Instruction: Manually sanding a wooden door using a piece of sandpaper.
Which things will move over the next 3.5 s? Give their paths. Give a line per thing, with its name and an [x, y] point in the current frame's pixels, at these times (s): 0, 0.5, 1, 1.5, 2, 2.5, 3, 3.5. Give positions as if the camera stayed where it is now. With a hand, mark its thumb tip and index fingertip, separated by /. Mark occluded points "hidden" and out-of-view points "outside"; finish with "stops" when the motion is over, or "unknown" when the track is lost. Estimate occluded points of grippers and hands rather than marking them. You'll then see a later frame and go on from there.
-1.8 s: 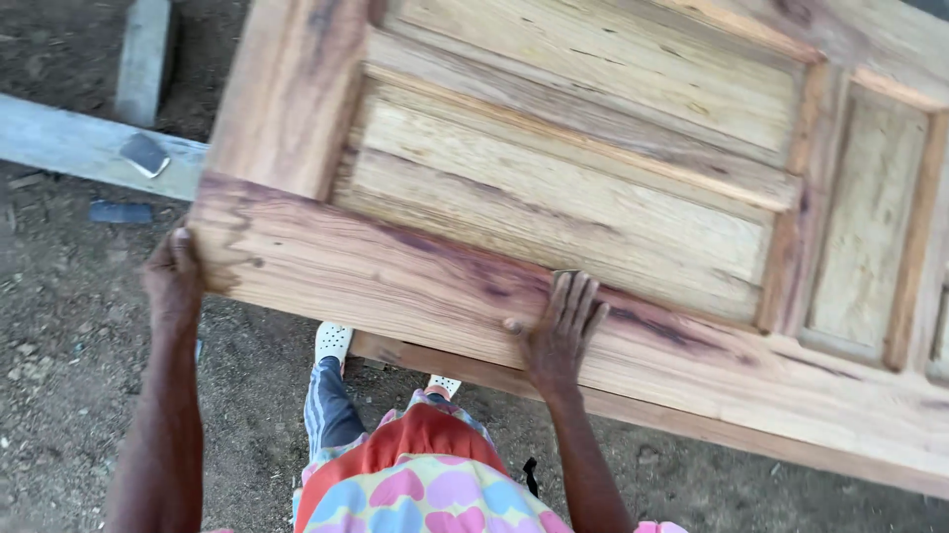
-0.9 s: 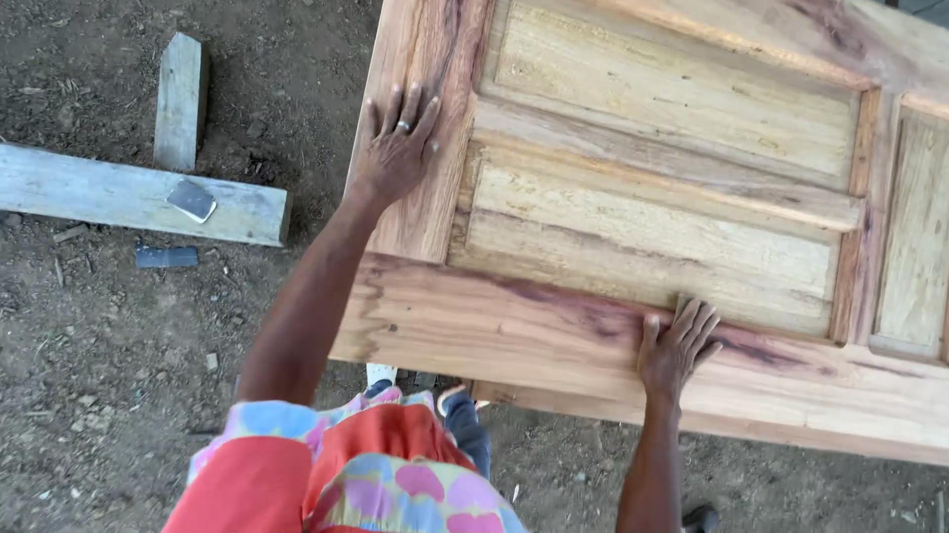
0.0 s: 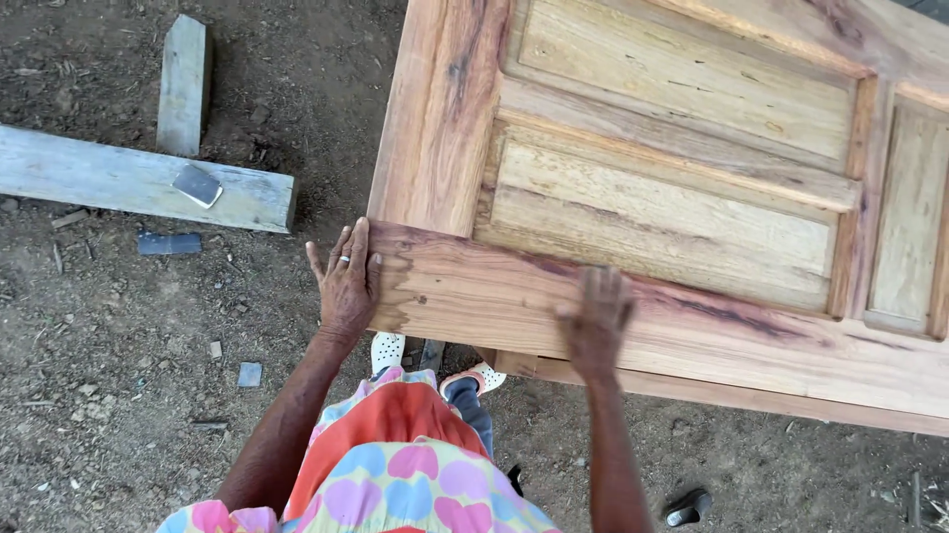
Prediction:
small folded piece of gray sandpaper: [596, 277] [602, 261] [588, 274] [704, 285] [543, 269] [618, 273] [600, 271] [547, 263]
left hand: [377, 257]/[361, 221] [384, 264]/[360, 227] [513, 365]/[535, 330] [588, 380]/[627, 366] [443, 380]/[466, 348] [383, 280]/[359, 259] [380, 282]/[362, 258] [376, 280]/[354, 258]
right hand: [548, 308]/[593, 266] [551, 285]/[597, 252] [561, 311]/[580, 267] [661, 303]/[689, 272] [494, 315]/[530, 261] [578, 302]/[616, 265] [549, 295]/[597, 262] [500, 301]/[536, 256]

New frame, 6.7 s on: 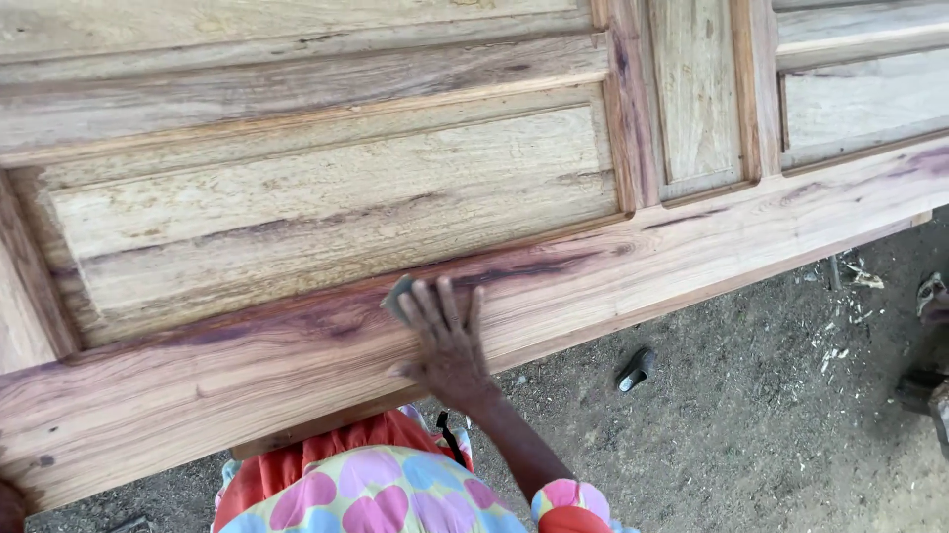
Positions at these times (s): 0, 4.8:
small folded piece of gray sandpaper: [402, 298] [637, 212]
right hand: [394, 363]/[421, 287] [584, 257]/[639, 213]

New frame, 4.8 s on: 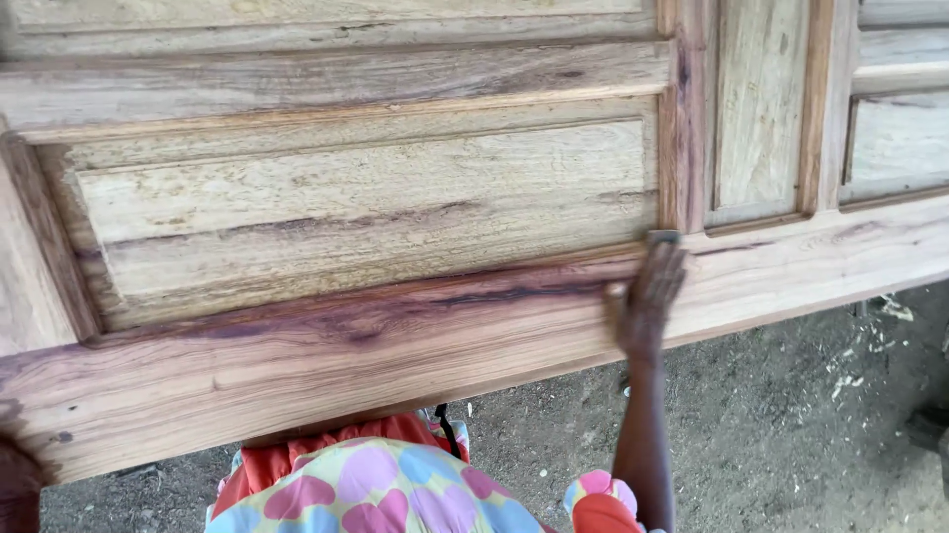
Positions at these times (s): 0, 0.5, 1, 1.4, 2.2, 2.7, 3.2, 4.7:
small folded piece of gray sandpaper: [663, 241] [572, 271] [401, 318] [601, 294] [520, 321] [190, 340] [450, 319] [229, 308]
right hand: [600, 281]/[664, 243] [502, 311]/[563, 268] [399, 395]/[405, 325] [544, 316]/[599, 292] [465, 336]/[513, 314] [228, 384]/[193, 348] [466, 324]/[466, 301] [238, 317]/[229, 293]

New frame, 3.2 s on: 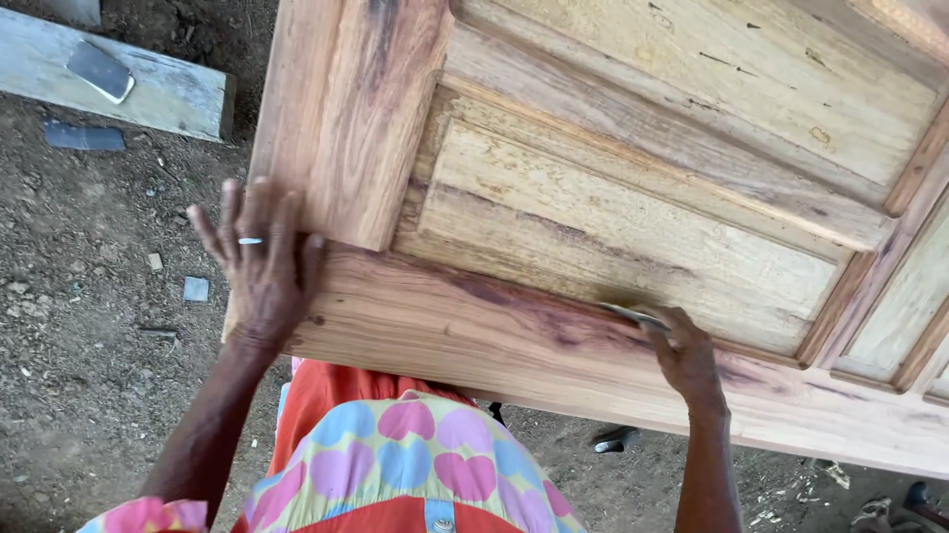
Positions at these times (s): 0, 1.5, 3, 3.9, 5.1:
small folded piece of gray sandpaper: [632, 314] [495, 247] [557, 287] [549, 288] [551, 295]
left hand: [324, 236]/[292, 186] [468, 251]/[480, 227] [244, 470]/[214, 501] [269, 279]/[265, 260] [237, 344]/[236, 345]
right hand: [652, 323]/[650, 304] [496, 256]/[493, 234] [581, 297]/[569, 274] [564, 300]/[559, 284] [575, 300]/[548, 287]

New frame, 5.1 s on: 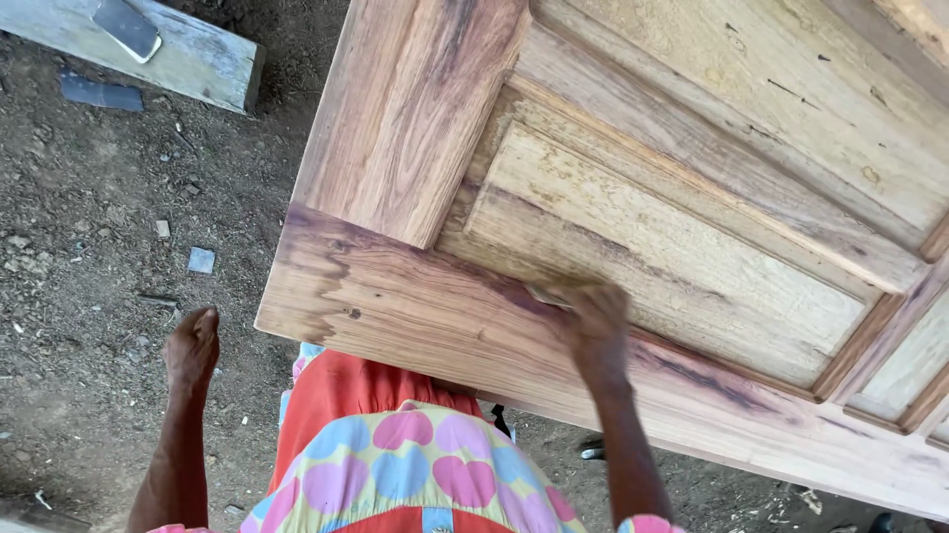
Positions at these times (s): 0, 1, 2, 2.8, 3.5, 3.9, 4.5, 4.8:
small folded piece of gray sandpaper: [550, 296] [459, 269] [463, 268] [480, 275] [460, 283] [569, 318] [588, 324] [517, 291]
left hand: [210, 307]/[209, 308] [233, 323]/[234, 324] [256, 308]/[252, 305] [258, 307]/[250, 295] [269, 306]/[263, 294] [262, 293]/[259, 290] stops
right hand: [574, 305]/[548, 287] [470, 275]/[464, 260] [487, 277]/[474, 261] [510, 285]/[492, 267] [483, 299]/[477, 275] [585, 327]/[581, 310] [609, 338]/[595, 317] [534, 301]/[525, 285]

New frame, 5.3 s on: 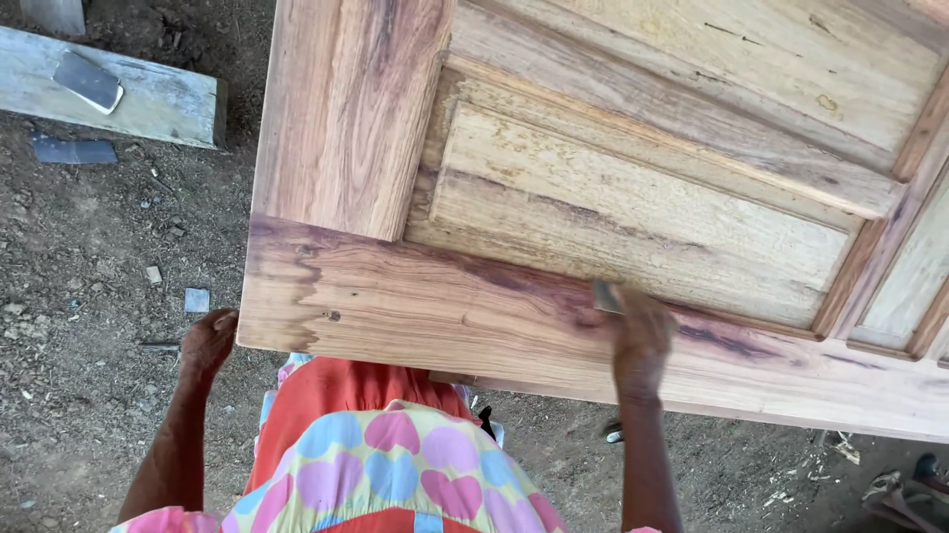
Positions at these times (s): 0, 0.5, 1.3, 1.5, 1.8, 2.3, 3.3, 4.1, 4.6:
small folded piece of gray sandpaper: [608, 298] [447, 264] [519, 264] [586, 287] [480, 267] [560, 285] [430, 233] [428, 243] [435, 239]
left hand: [240, 311]/[234, 306] [252, 267]/[253, 265] [260, 303]/[257, 301] [248, 319]/[247, 316] [254, 323]/[251, 322] [253, 310]/[250, 307] stops
right hand: [611, 305]/[609, 293] [468, 274]/[458, 252] [544, 276]/[529, 258] [608, 298]/[595, 283] [492, 274]/[482, 259] [581, 298]/[569, 279] [433, 231]/[432, 220] [441, 243]/[422, 232] [453, 240]/[430, 229]

